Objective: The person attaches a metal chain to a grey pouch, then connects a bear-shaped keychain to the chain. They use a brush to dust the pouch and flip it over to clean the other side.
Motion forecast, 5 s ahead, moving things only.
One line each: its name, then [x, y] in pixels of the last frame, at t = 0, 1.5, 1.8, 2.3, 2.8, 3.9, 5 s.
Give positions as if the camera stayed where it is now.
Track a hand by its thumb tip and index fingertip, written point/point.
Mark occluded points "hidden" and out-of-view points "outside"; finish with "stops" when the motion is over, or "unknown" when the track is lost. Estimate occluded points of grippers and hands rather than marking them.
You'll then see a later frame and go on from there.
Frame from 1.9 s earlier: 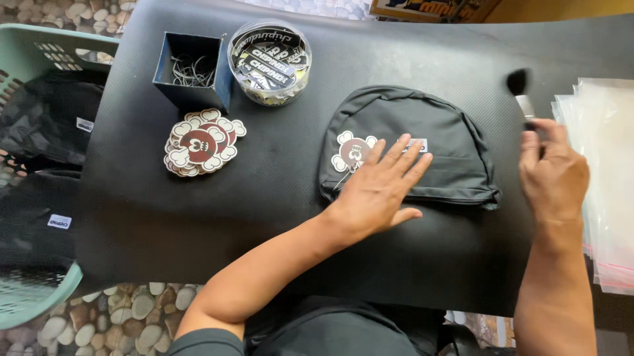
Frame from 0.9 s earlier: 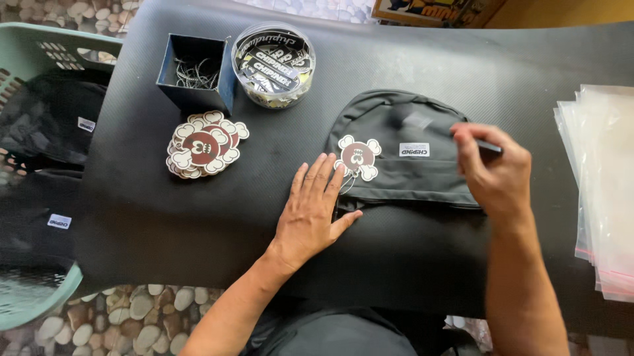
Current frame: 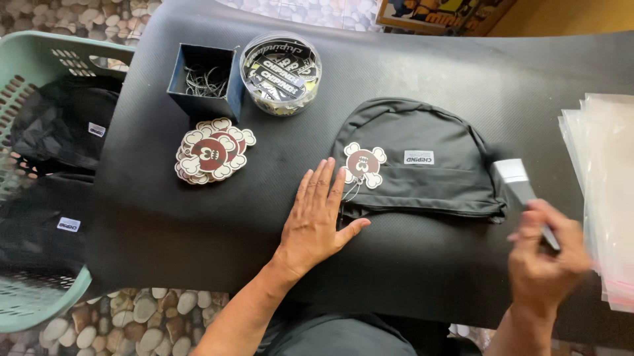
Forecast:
grey pouch with skull tag: [418, 160] [418, 160] [418, 160] [418, 160] [418, 160] [428, 155] [520, 178]
black makeup brush: [525, 196] [525, 179] [479, 124] [556, 146] [574, 168] [593, 154] [593, 154]
left hand: [369, 221]/[343, 170] [369, 218]/[346, 171] [371, 218]/[346, 169] [369, 216]/[347, 171] [367, 219]/[346, 172] [359, 210]/[363, 174] [392, 214]/[379, 218]
right hand: [536, 210]/[534, 205] [536, 197]/[527, 192] [449, 134]/[450, 124] [554, 164]/[544, 160] [555, 192]/[560, 174] [506, 193]/[515, 178] [596, 129]/[619, 138]

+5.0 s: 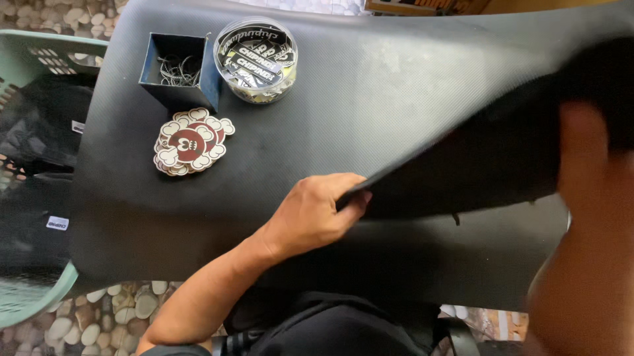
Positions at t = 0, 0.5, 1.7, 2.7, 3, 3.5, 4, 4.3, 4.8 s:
grey pouch with skull tag: [495, 153] [398, 147] [397, 149] [397, 149] [397, 149] [397, 149] [397, 149] [397, 149] [406, 152]
black makeup brush: [528, 108] [528, 108] [423, 114] [499, 147] [505, 150] [453, 88] [508, 124] [520, 131] [523, 135]
left hand: [366, 194]/[354, 198] [355, 171]/[329, 181] [352, 208]/[342, 178] [352, 211]/[337, 176] [351, 212]/[336, 176] [351, 211]/[336, 176] [356, 234]/[340, 181] [337, 231]/[345, 202] [382, 219]/[374, 169]
right hand: [571, 100]/[596, 108] [489, 127]/[504, 108] [450, 127]/[450, 117] [512, 166]/[498, 166] [527, 163]/[508, 166] [458, 108]/[448, 114] [513, 153]/[514, 134] [507, 171]/[520, 143] [449, 197]/[443, 172]

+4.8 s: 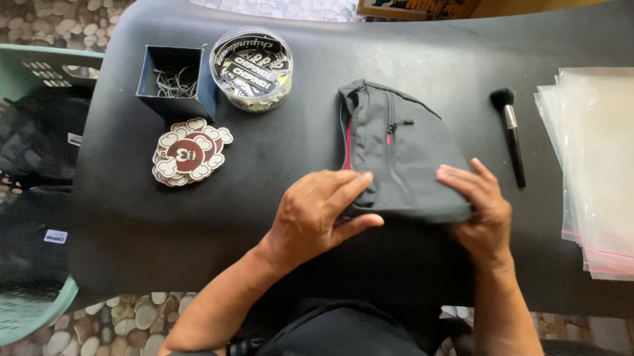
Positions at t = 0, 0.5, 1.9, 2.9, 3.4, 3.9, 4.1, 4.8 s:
grey pouch with skull tag: [401, 158] [426, 173] [396, 167] [394, 168] [402, 149] stops
black makeup brush: [512, 136] [512, 136] [512, 136] [512, 136] [513, 132] [508, 114] [487, 122] [440, 170]
left hand: [380, 226]/[371, 176] [364, 192]/[365, 141] [368, 117]/[343, 101] [374, 128]/[368, 108] [393, 241]/[389, 191] [387, 224]/[362, 187] [377, 231]/[334, 179] [369, 229]/[364, 209]
right hand: [445, 200]/[438, 176] [497, 193]/[481, 164] [429, 123]/[442, 105] [433, 120]/[440, 98] [494, 132]/[531, 114] [516, 140]/[515, 119] [508, 146]/[510, 135] [478, 154]/[474, 158]

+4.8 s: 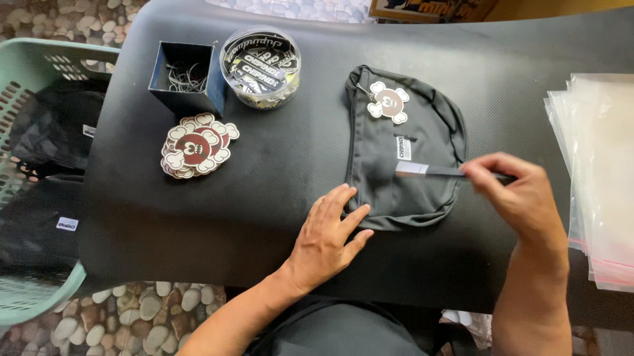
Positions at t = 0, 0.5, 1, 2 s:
black makeup brush: [441, 171] [448, 105] [488, 124] [491, 142]
right hand: [482, 157]/[478, 161] [482, 110]/[476, 107] [506, 124]/[507, 119] [506, 155]/[500, 153]

